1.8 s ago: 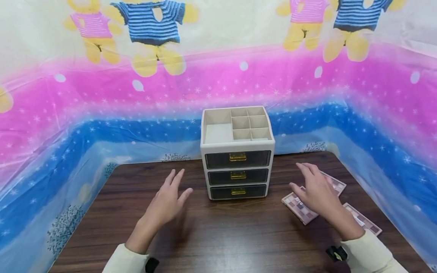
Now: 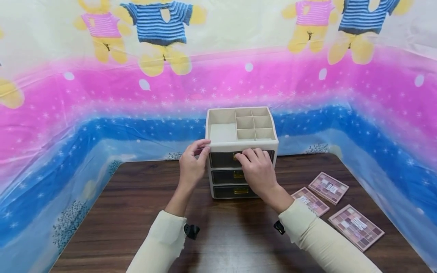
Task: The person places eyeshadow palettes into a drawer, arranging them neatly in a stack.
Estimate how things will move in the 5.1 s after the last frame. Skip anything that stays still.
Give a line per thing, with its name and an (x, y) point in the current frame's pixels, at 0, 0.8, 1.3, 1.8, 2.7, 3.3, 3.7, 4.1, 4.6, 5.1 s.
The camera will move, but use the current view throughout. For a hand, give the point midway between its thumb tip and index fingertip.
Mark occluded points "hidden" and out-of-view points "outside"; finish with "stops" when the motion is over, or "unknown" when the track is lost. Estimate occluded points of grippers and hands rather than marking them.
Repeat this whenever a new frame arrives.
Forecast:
clear top drawer with gold handle: (241, 159) (242, 166) (244, 172) (244, 177) stops
peach-toned eyeshadow palette: (309, 202) (309, 202) (309, 202) (309, 202) (309, 202) (305, 204) (305, 204) (305, 197) (305, 165) (279, 160)
right hand: (233, 154) (234, 166) (236, 174) (236, 185) (292, 172) (292, 200) (294, 202) (294, 195) (294, 166) (271, 164)

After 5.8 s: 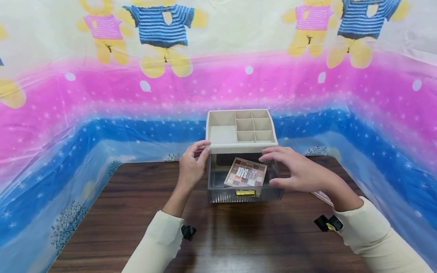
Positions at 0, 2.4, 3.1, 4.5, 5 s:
mauve-toned eyeshadow palette: hidden hidden (328, 195) (247, 174) (247, 174)

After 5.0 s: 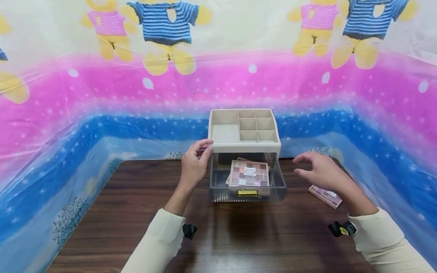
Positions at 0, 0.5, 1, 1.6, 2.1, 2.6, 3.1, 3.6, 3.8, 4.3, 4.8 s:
pink eyeshadow palette with bold lettering: (327, 194) (327, 194) (326, 191) (326, 191) (326, 192) (325, 193) (317, 194) (305, 187) (303, 184) (303, 171) (301, 163)
right hand: (286, 165) (305, 175) (310, 182) (315, 187) (316, 189) (317, 192) (312, 193) (298, 189) (295, 186) (297, 174) (296, 166)

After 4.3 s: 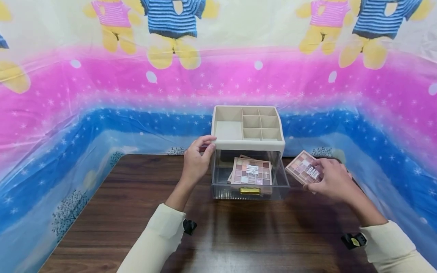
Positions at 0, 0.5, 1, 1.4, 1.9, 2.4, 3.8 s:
pink eyeshadow palette with bold lettering: (307, 171) (307, 163) (303, 161) (278, 169) (259, 170) stops
right hand: (300, 174) (300, 166) (296, 167) (273, 170) (268, 168) (268, 175) (243, 186)

